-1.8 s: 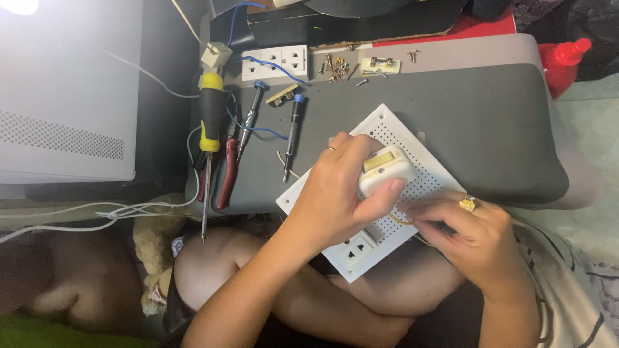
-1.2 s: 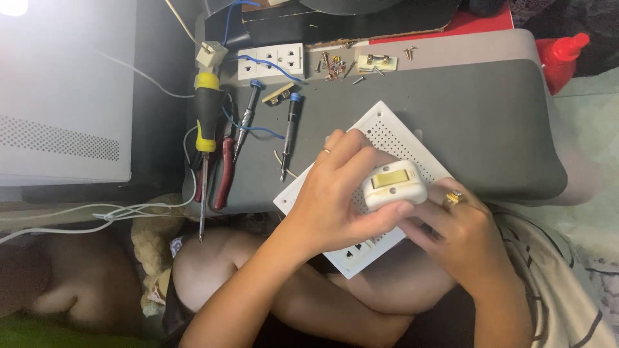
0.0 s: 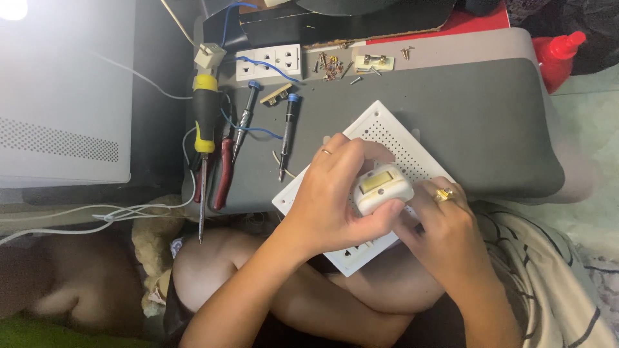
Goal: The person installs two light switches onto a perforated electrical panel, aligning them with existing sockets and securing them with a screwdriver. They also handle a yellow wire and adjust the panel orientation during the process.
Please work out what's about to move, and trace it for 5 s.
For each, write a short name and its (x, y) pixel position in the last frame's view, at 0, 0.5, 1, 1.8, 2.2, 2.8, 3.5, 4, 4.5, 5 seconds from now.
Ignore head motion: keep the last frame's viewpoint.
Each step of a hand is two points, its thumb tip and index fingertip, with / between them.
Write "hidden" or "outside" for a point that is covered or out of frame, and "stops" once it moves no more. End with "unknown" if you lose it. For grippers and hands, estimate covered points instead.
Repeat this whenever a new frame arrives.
white perforated electrical panel: (368, 189) (369, 188) (369, 189) (369, 191) (369, 192) (367, 190) (368, 189) (364, 192) (373, 196) (359, 166)
white switch with yellow rocker: (381, 187) (381, 192) (385, 200) (390, 192) (387, 197) (388, 203) (387, 190) (386, 191) (381, 196) (354, 178)
left hand: (397, 201)/(383, 168) (399, 201)/(393, 174) (405, 206)/(393, 180) (403, 199)/(398, 172) (404, 208)/(404, 178) (394, 233)/(399, 186) (397, 219)/(400, 168) (398, 221)/(396, 172) (387, 236)/(389, 175) (379, 211)/(355, 154)
right hand: (394, 205)/(403, 198) (394, 210)/(402, 205) (392, 216)/(400, 198) (385, 217)/(401, 190) (399, 203)/(407, 201) (400, 206)/(404, 194) (439, 194)/(443, 191) (393, 225)/(409, 210) (406, 236)/(414, 209) (407, 188)/(411, 142)

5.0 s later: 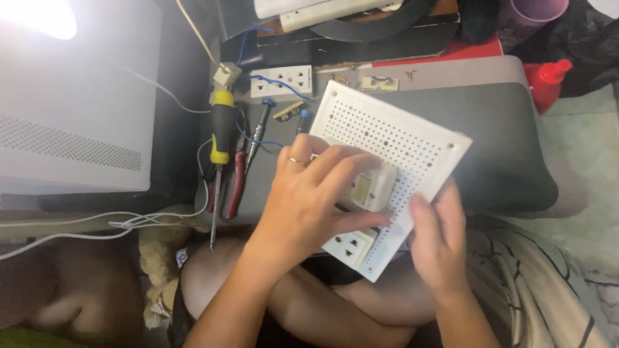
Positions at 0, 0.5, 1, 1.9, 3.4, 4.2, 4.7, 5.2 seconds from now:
white perforated electrical panel: (372, 176) (378, 177) (380, 193) (381, 194) (388, 197) (365, 180) (362, 169) (366, 183)
white switch with yellow rocker: (369, 187) (378, 188) (378, 188) (386, 202) (400, 203) (392, 174) (385, 174) (395, 198)
left hand: (393, 217)/(371, 165) (377, 210)/(382, 164) (376, 220)/(380, 163) (386, 228)/(390, 177) (387, 222)/(415, 185) (372, 188)/(400, 155) (362, 172)/(386, 141) (338, 189)/(351, 159)
right hand: (417, 197)/(420, 154) (417, 218)/(402, 162) (409, 212)/(414, 214) (412, 225)/(424, 240) (424, 233)/(416, 179) (411, 192)/(430, 163) (375, 198)/(390, 165) (389, 221)/(394, 173)

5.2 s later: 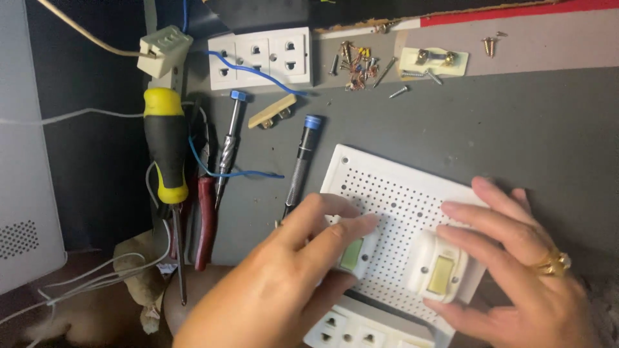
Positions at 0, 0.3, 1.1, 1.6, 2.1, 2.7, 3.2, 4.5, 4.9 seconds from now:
white perforated electrical panel: (397, 253) (420, 268) (418, 269) (431, 272) (421, 263) (419, 260) (415, 260) (409, 255) (410, 252)
white switch with yellow rocker: (439, 270) (464, 265) (462, 281) (476, 299) (458, 273) (458, 283) (451, 283) (440, 282) (441, 280)
left hand: (349, 277)/(374, 226) (372, 289)/(395, 231) (363, 299)/(396, 238) (359, 296)/(401, 249) (375, 284)/(398, 233) (442, 289)/(454, 242) (433, 288)/(445, 246) (429, 283)/(438, 241) (426, 283)/(441, 239)
right hand: (427, 300)/(443, 232) (449, 289)/(465, 223) (455, 304)/(463, 238) (467, 323)/(483, 249) (455, 288)/(462, 234) (447, 291)/(463, 240) (448, 289)/(457, 241) (463, 312)/(450, 243) (465, 301)/(451, 244)

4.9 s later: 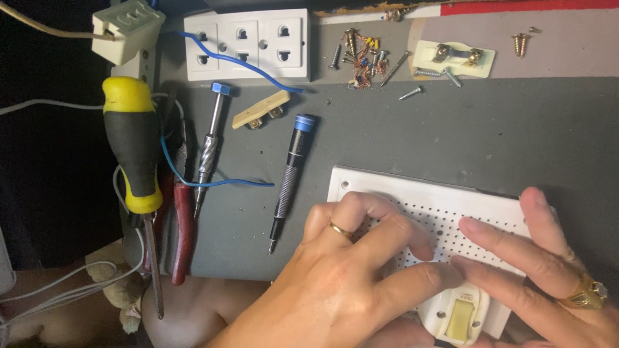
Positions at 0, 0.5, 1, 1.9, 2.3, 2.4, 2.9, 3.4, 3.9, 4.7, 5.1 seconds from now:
white perforated electrical panel: (421, 276) (417, 280) (422, 283) (422, 280) (420, 281) (421, 283) (422, 282) (422, 285) (413, 294) (420, 324) (424, 320)
white switch with yellow rocker: (457, 312) (454, 311) (458, 309) (458, 310) (457, 308) (459, 309) (461, 311) (461, 310) (461, 303) (465, 313) (470, 315)
left hand: (449, 330)/(462, 271) (420, 328)/(443, 260) (404, 297)/(430, 259) (437, 312)/(451, 259) (438, 330)/(449, 259) (433, 343)/(456, 257) (414, 294)/(441, 259) (414, 290)/(427, 263) (397, 293)/(411, 273) (379, 35)/(386, 46) (414, 141)/(440, 162)
right hand: (479, 333)/(463, 263) (446, 334)/(461, 261) (446, 337)/(464, 261) (463, 329)/(466, 260) (450, 332)/(466, 258) (445, 330)/(468, 261) (447, 330)/(465, 263) (447, 332)/(471, 262) (449, 329)/(463, 268) (451, 342)/(470, 296) (450, 338)/(477, 291)

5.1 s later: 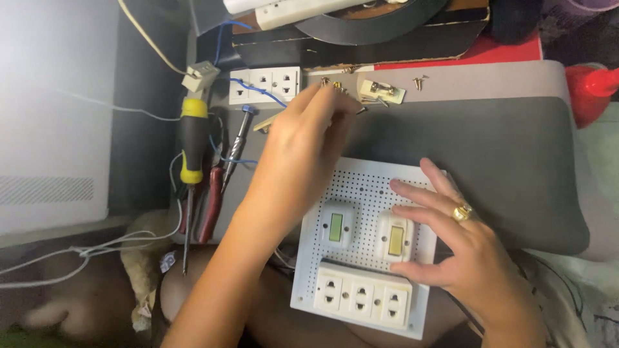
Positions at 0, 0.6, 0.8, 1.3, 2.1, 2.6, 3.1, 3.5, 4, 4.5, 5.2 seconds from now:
white perforated electrical panel: (368, 246) (365, 226) (367, 224) (368, 228) (367, 227) (362, 238) (362, 243) (367, 244) stops
black precision screwdriver with blue cap: (283, 162) (283, 162) (283, 162) (283, 162) (283, 162) (283, 162) (286, 161) (366, 251) (374, 263) (383, 279) (385, 241)
left hand: (339, 115)/(346, 119) (359, 204)/(367, 220) (359, 205)/(358, 228) (354, 214)/(348, 235) (357, 212)/(337, 231) (243, 143)/(251, 146) (282, 172)/(274, 156) (365, 256)/(363, 230) (370, 250)/(374, 243) (401, 275)/(418, 286) (388, 246)/(425, 240)
right hand: (387, 262)/(395, 217) (397, 237)/(388, 215) (415, 225)/(388, 216) (392, 236)/(390, 212) (377, 240)/(391, 212) (384, 262)/(391, 215) (384, 263)/(390, 217) (387, 270)/(392, 224) (387, 269)/(391, 222) (388, 268)/(390, 222) (388, 255)/(396, 218)

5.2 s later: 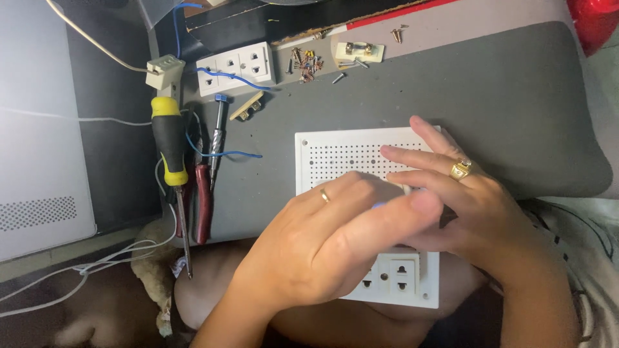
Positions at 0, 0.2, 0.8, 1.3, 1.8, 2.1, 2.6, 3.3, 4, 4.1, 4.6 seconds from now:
white perforated electrical panel: (368, 216) (368, 216) (369, 215) (369, 214) (369, 213) (367, 214) (367, 214) (368, 212) (364, 204) (364, 202) (357, 193)
white switch with yellow rocker: (395, 191) (395, 192) (398, 193) (397, 195) (395, 203) (394, 204) (394, 201) (394, 204) (394, 206) (392, 204) (386, 199)
black precision screwdriver with blue cap: (379, 207) (388, 197) (382, 207) (386, 204) (378, 215) (379, 221) (384, 231) (372, 229) (313, 220) hidden hidden
left hand: (383, 212)/(421, 198) (378, 197)/(428, 192) (390, 216)/(422, 197) (385, 221)/(402, 203) (385, 223)/(385, 212) (384, 224)/(380, 225) (394, 250)/(392, 216) (373, 251)/(389, 212) (332, 198)/(348, 197) (360, 239)/(371, 222) (334, 227)/(370, 213)
right hand: (390, 223)/(393, 183) (393, 226)/(386, 185) (393, 223)/(393, 185) (392, 229)/(390, 184) (389, 235)/(391, 185) (392, 237)/(389, 187) (392, 237)/(387, 188) (391, 238)/(391, 181) (390, 231)/(390, 178) (392, 221)/(388, 179) (398, 223)/(386, 177)

